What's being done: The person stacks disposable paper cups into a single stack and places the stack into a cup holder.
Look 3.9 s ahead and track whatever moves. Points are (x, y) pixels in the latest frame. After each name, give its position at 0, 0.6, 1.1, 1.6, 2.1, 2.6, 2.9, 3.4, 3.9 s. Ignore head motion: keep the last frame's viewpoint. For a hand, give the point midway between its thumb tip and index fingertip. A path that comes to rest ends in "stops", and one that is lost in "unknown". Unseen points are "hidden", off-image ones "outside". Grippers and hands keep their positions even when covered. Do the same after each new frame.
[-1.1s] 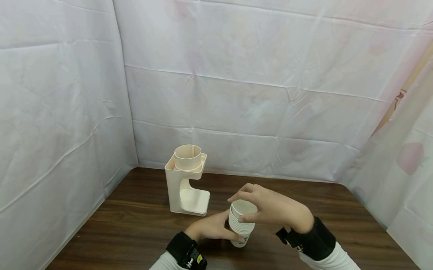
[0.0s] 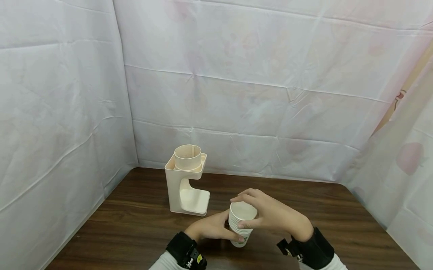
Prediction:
stack of white paper cups: (241, 227) (242, 222) (242, 222) (241, 222) (242, 222) (242, 218) (242, 213) (242, 205) (241, 195)
left hand: (244, 228) (243, 226) (239, 223) (234, 224) (236, 223) (237, 220) (238, 216) (237, 206) (237, 197)
right hand: (234, 216) (245, 215) (246, 222) (242, 223) (242, 225) (243, 219) (244, 214) (243, 208) (244, 197)

